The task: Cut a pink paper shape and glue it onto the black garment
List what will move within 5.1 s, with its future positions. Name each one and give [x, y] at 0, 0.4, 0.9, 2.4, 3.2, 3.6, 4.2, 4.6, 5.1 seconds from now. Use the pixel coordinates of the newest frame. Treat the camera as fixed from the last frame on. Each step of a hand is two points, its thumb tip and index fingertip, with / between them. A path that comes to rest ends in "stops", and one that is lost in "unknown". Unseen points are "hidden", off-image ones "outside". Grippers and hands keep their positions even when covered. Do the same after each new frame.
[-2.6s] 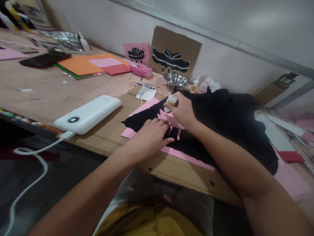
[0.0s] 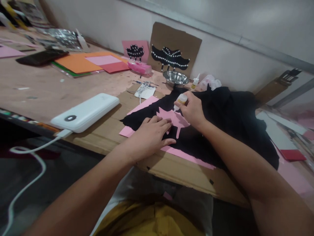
small white glue bottle with yellow label: [181, 101] [183, 103] [184, 103] [182, 102] [179, 103] [176, 103] [172, 103] [169, 104] [163, 101]
left hand: [174, 141]/[172, 127] [174, 140]/[172, 126] [174, 140]/[173, 126] [174, 140]/[173, 127] [173, 140]/[171, 128] [173, 141]/[167, 131] [173, 142]/[169, 129] [173, 141]/[170, 128] [172, 141]/[170, 132]
right hand: [175, 103]/[182, 102] [178, 104]/[185, 104] [179, 104]/[185, 104] [177, 103]/[183, 103] [174, 106]/[181, 105] [169, 105]/[177, 104] [164, 105]/[172, 103] [161, 106]/[168, 105] [155, 103]/[162, 101]

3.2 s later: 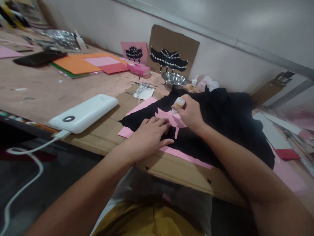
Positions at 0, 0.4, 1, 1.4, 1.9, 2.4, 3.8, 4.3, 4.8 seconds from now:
small white glue bottle with yellow label: [178, 104] [175, 104] [171, 104] [168, 105] [162, 102] [163, 103] [161, 100] [161, 101] [162, 104]
right hand: [173, 107]/[180, 106] [168, 106]/[176, 105] [163, 106]/[171, 104] [160, 107]/[167, 105] [154, 104]/[161, 102] [156, 105]/[166, 105] [154, 103]/[161, 102] [154, 104]/[163, 103] [155, 107]/[162, 105]

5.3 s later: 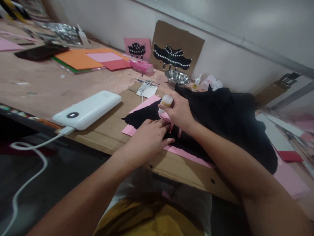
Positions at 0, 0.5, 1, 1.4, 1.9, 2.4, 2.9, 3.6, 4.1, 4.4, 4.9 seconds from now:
small white glue bottle with yellow label: [166, 102] [177, 106] [180, 106] [181, 107] [175, 106] [181, 102] [180, 100] [181, 107] [184, 102] [184, 102] [189, 103]
left hand: [173, 140]/[171, 129] [173, 139]/[172, 128] [173, 139]/[171, 132] [182, 151]/[180, 132] [185, 152]/[178, 133] stops
right hand: [158, 106]/[167, 104] [170, 109]/[177, 108] [174, 108]/[180, 107] [174, 109]/[181, 108] [168, 108]/[176, 107] [175, 103]/[182, 103] [174, 101]/[181, 101] [175, 109]/[182, 108] [178, 104]/[185, 104] [179, 103]/[186, 103] [184, 104]/[191, 104]

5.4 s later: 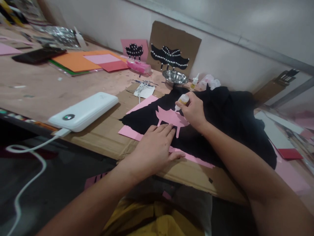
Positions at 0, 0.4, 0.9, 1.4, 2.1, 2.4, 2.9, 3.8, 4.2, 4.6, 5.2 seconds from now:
small white glue bottle with yellow label: [182, 102] [187, 104] [187, 104] [189, 105] [188, 106] [190, 107] [192, 107] [191, 107] [185, 105] [193, 107] [196, 108]
left hand: [184, 152]/[175, 132] [184, 152]/[177, 132] [184, 152]/[176, 132] [184, 153]/[176, 132] [185, 151]/[177, 130] [185, 152]/[176, 130] [189, 149]/[177, 135] stops
right hand: [176, 102]/[183, 102] [181, 105]/[188, 105] [181, 104]/[188, 104] [183, 106]/[190, 106] [183, 107]/[189, 107] [185, 108]/[191, 108] [186, 109]/[193, 109] [185, 109]/[192, 109] [179, 106]/[186, 106] [188, 108]/[194, 109] [190, 109]/[197, 110]

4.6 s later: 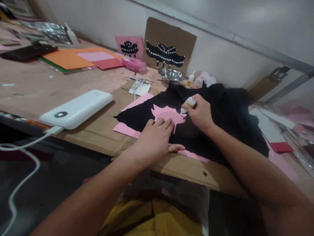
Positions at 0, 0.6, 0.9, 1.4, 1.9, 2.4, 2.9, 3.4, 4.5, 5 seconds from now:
small white glue bottle with yellow label: [189, 104] [191, 105] [191, 104] [194, 105] [196, 105] [193, 106] stops
right hand: [183, 105]/[190, 106] [186, 105]/[193, 106] [185, 106]/[192, 106] [189, 106]/[196, 107] [190, 106]/[197, 106] [188, 106]/[195, 107] stops

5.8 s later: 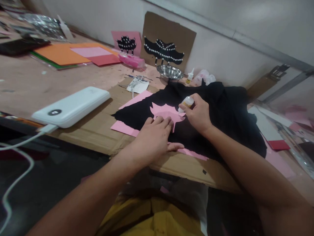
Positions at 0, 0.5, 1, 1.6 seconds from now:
small white glue bottle with yellow label: [186, 104] [189, 106] [192, 106] [192, 108]
right hand: [181, 104]/[188, 105] [183, 106]/[190, 107] [186, 106]/[193, 108] [185, 108]/[193, 110]

